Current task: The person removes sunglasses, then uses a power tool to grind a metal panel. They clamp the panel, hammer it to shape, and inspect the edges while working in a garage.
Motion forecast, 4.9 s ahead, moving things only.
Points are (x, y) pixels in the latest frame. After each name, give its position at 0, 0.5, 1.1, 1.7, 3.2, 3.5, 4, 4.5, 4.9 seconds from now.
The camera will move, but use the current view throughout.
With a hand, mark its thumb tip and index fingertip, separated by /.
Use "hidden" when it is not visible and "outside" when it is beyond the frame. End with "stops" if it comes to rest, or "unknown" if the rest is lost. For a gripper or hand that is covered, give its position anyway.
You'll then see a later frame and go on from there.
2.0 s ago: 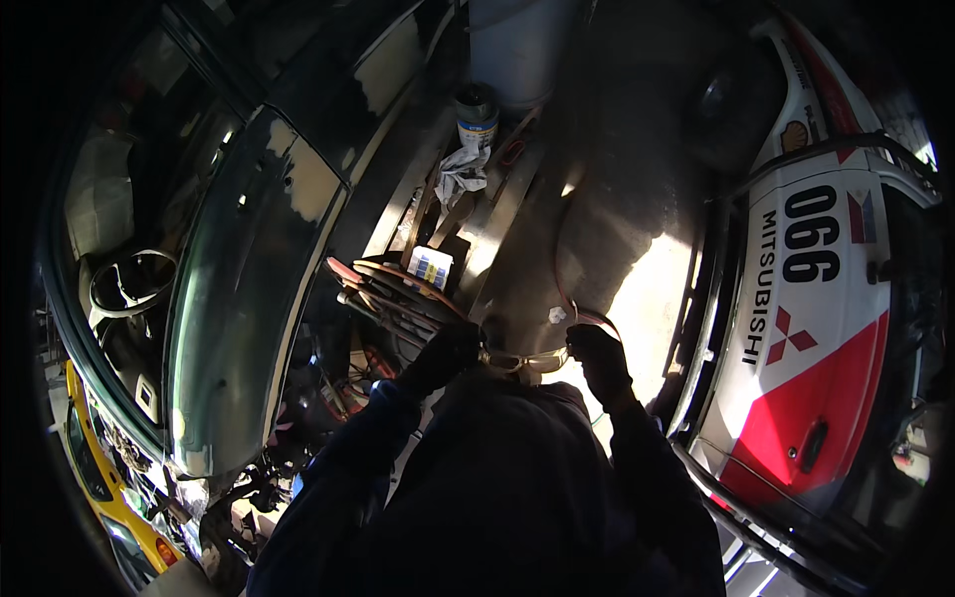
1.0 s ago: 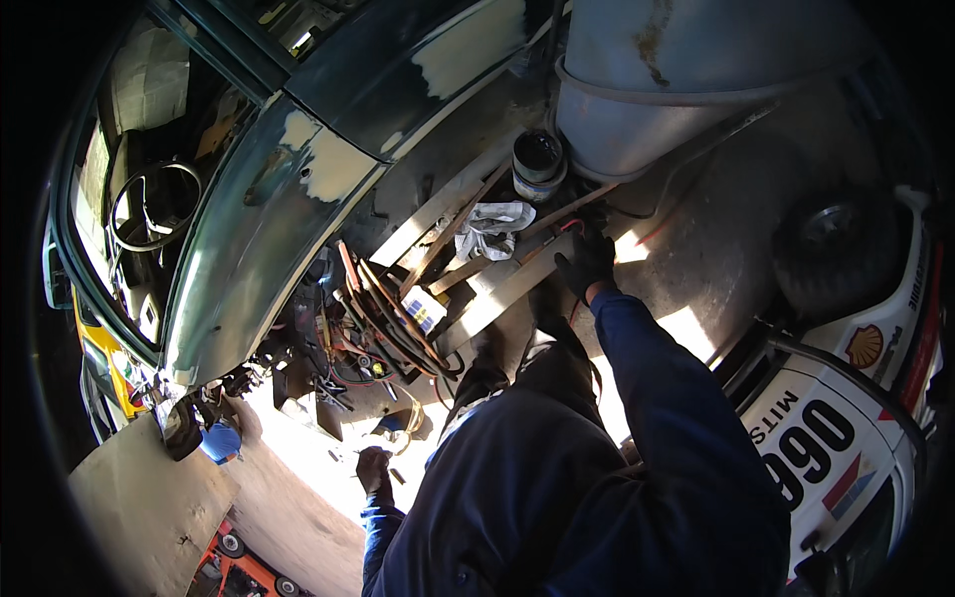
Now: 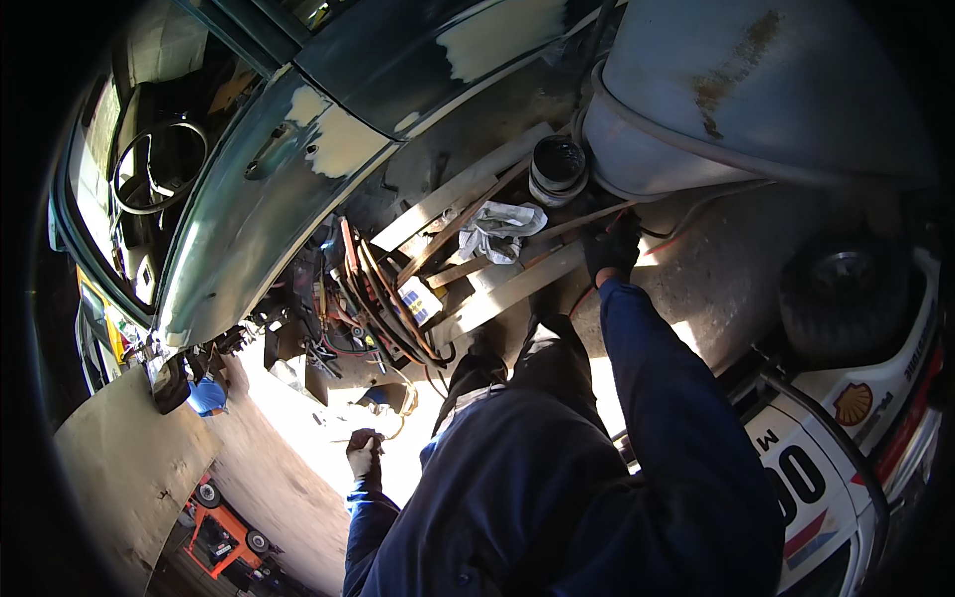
amber-framed safety glasses: (388, 418) (395, 427) (390, 426) (422, 464) (325, 494) (264, 468) (217, 460) (177, 466) (173, 477)
small gray grinding disc: hidden hidden hidden hidden hidden (256, 405) (214, 436) (173, 447) (156, 463)
dark gray work gloves: (600, 239) (556, 269) (478, 283) (478, 283) hidden hidden hidden hidden hidden
left hand: (373, 434)/(373, 433) (383, 447)/(381, 446) (382, 452)/(380, 448) (415, 490)/(411, 489) (333, 514)/(332, 512) (269, 487)/(267, 484) (221, 478)/(217, 471) (177, 484)/(179, 478) (179, 492)/(177, 489)
right hand: (590, 230)/(615, 213) (578, 287)/(584, 284) (546, 274)/(549, 250) (610, 222)/(612, 201) (333, 375)/(334, 373) (258, 412)/(259, 402) (216, 437)/(211, 435) (170, 455)/(168, 442) (162, 475)/(157, 464)

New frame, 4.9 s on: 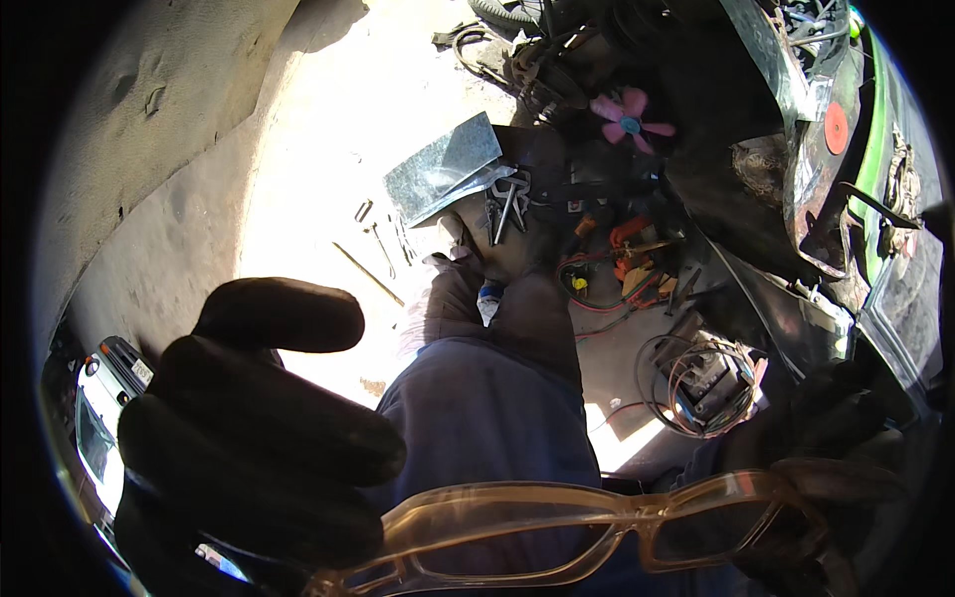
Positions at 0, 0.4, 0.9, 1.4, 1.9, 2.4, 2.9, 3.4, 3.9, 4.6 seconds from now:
small gray grinding disc: (836, 481) (661, 349) (607, 313) (588, 301) (590, 243) (599, 242) (588, 245) (603, 246) (580, 192) (547, 158)
left hand: (362, 571)/(338, 553) (457, 303)/(467, 268) (528, 353)/(535, 336) (436, 320)/(451, 325) (447, 317)/(445, 311) (447, 301)/(443, 295) (436, 291)/(430, 283) (386, 253)/(375, 240) (566, 212)/(572, 194) (541, 161)/(539, 156)
right hand: (783, 548)/(831, 483) (823, 433)/(865, 359) (573, 341)/(565, 320) (592, 335)/(586, 315) (608, 280)/(605, 254) (596, 279)/(593, 261) (589, 277)/(588, 250) (608, 260)/(608, 242) (596, 214)/(599, 189) (598, 211)/(609, 204)

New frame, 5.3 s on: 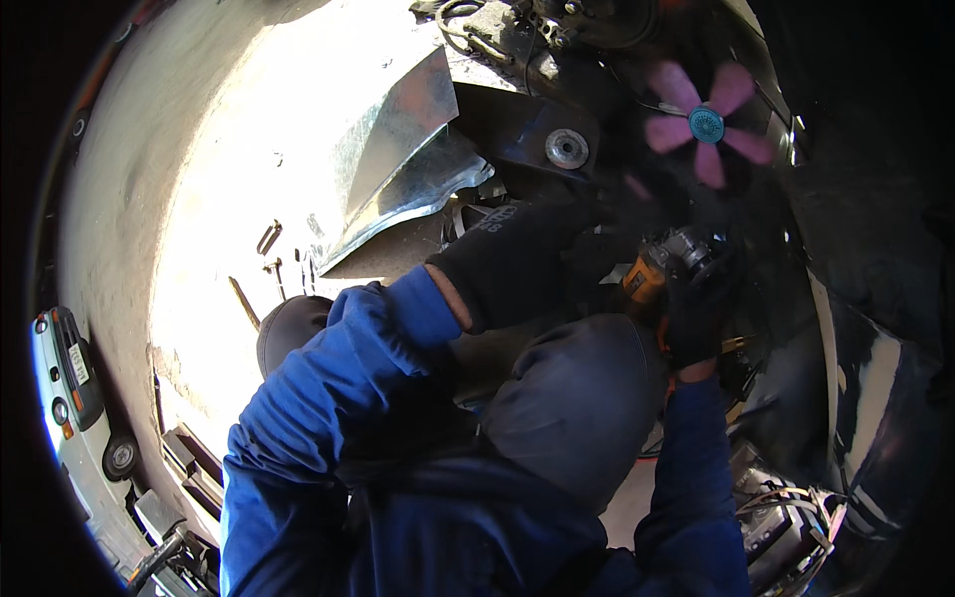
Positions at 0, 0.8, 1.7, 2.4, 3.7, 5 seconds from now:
orange and black angle grinder: (651, 273) (589, 197) (553, 322) (551, 317) (507, 258) (377, 235)
dark round abrasive wheel: (710, 257) (666, 154) hidden hidden (592, 148) (771, 307)
left hand: (610, 284)/(629, 219) (604, 217)/(591, 104) (605, 265)/(581, 157) (585, 240)/(562, 171) (552, 231)/(526, 149) (415, 186)/(411, 130)
right hand: (672, 258)/(723, 233) (699, 144)/(675, 115) (614, 111)/(679, 55) (545, 106)/(611, 112) (613, 163)/(610, 120) (793, 336)/(792, 302)

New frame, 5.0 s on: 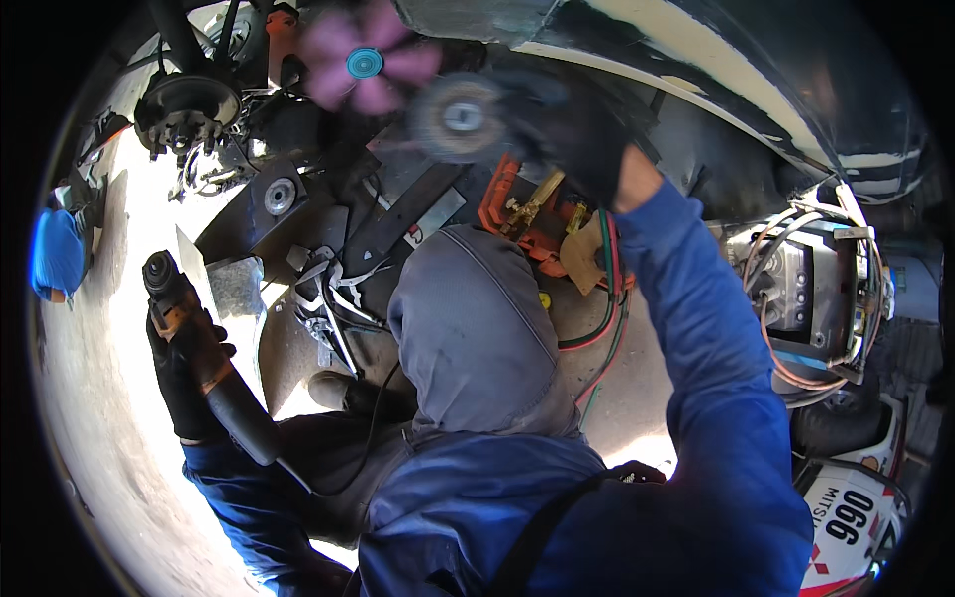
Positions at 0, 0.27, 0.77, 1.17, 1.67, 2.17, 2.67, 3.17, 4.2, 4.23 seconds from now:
small gray grinding disc: (281, 196) (281, 196) (281, 196) (281, 196) (283, 196) (179, 237) (206, 227) (206, 227) (212, 234) (210, 235)
orange and black angle grinder: (206, 363) (205, 371) (190, 389) (187, 363) (196, 345) (236, 328) (249, 320) (248, 319) (269, 323) (268, 324)
dark round abrasive wheel: (460, 116) (586, 207) (592, 178) hidden hidden hidden hidden hidden hidden hidden
left hand: (182, 325)/(174, 298) (173, 332)/(172, 300) (153, 360)/(146, 328) (156, 334)/(142, 308) (175, 315)/(151, 289) (227, 289)/(192, 260) (246, 282)/(207, 251) (239, 286)/(202, 255) (259, 283)/(215, 255) (260, 284)/(216, 254)
right hand: (494, 108)/(473, 90) (596, 199)/(599, 179) (582, 175)/(579, 159) (327, 175)/(310, 144) (293, 192)/(298, 178) (207, 216)/(195, 214) (226, 225)/(212, 213) (238, 183)/(225, 169) (209, 242)/(201, 218) (209, 240)/(199, 217)

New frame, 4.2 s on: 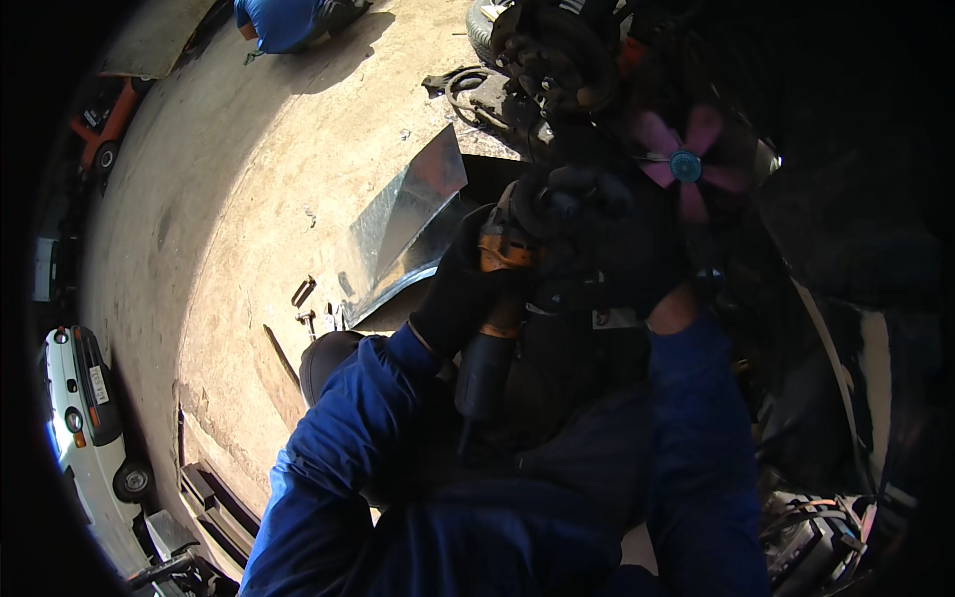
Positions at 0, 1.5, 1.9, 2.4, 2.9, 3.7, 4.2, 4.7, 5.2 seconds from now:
small gray grinding disc: (537, 201) (535, 199) (539, 194) (540, 205) (573, 231) hidden hidden (493, 77) (385, 181)
orange and black angle grinder: (500, 306) (500, 299) (499, 297) (498, 299) (535, 315) (525, 192) (589, 185) (562, 178) (464, 242)
bent sheet metal panel: (404, 224) (404, 224) (404, 224) (404, 224) (404, 224) (404, 224) (422, 234) (334, 198) (336, 250)
left hand: (529, 275)/(501, 205) (532, 273)/(510, 204) (528, 270)/(503, 203) (533, 274)/(508, 208) (575, 307)/(548, 228) (466, 158)/(469, 109) (431, 204)/(469, 160) (280, 185)/(249, 164) (285, 263)/(256, 259)
right hand: (558, 219)/(556, 185) (577, 219)/(559, 196) (584, 206)/(571, 182) (553, 253)/(560, 177) (561, 227)/(566, 171) (493, 224)/(520, 154) (595, 212)/(599, 173) (574, 199)/(555, 166) (452, 272)/(457, 230)

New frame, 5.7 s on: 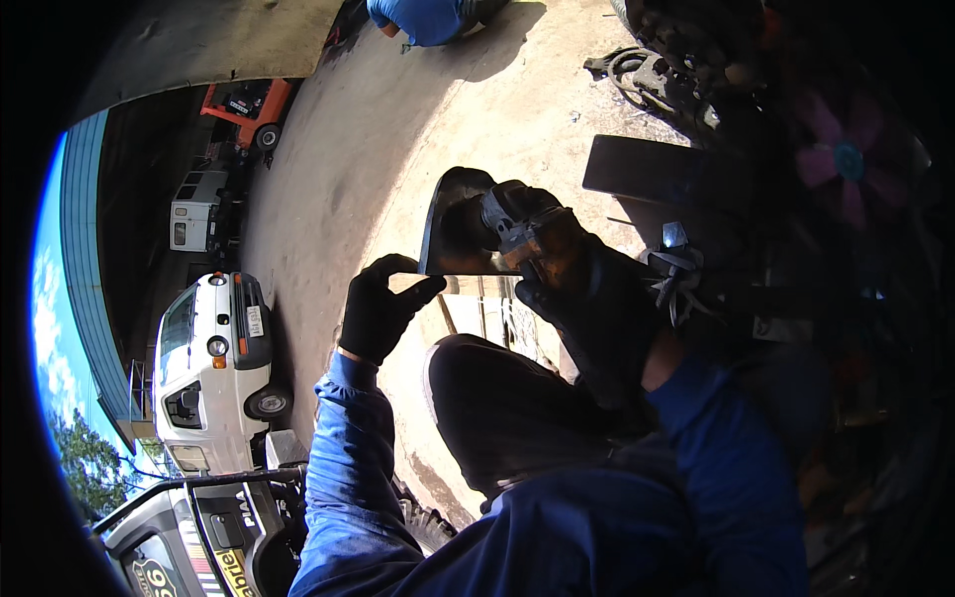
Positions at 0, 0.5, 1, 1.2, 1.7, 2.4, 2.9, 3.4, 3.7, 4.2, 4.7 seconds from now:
small gray grinding disc: hidden hidden hidden hidden hidden (516, 187) (564, 208) (566, 218) (567, 222) (600, 248) (596, 240)
orange and black angle grinder: (555, 261) (538, 259) (529, 266) (526, 263) (529, 258) (586, 261) (623, 276) (614, 249) (580, 287) (613, 293) (616, 276)
bent sheet metal panel: (463, 261) (463, 284) (463, 287) (461, 290) (459, 286) (483, 253) (488, 246) (434, 250) (438, 246) (436, 246) (424, 242)
left hand: (441, 284)/(422, 277) (446, 306)/(426, 297) (448, 314)/(425, 309) (449, 310)/(424, 306) (449, 304)/(426, 304) (428, 272)/(411, 270) (389, 252)/(383, 268) (370, 246)/(359, 240) (365, 235)/(359, 234) (362, 230)/(348, 219) (375, 225)/(348, 233)
right hand: (523, 295)/(546, 242) (511, 295)/(529, 231) (498, 303)/(533, 234) (498, 303)/(536, 242) (501, 301)/(542, 245) (563, 286)/(573, 233) (634, 307)/(640, 236) (633, 329)/(615, 245) (591, 333)/(567, 298) (612, 322)/(606, 297) (617, 319)/(610, 286)

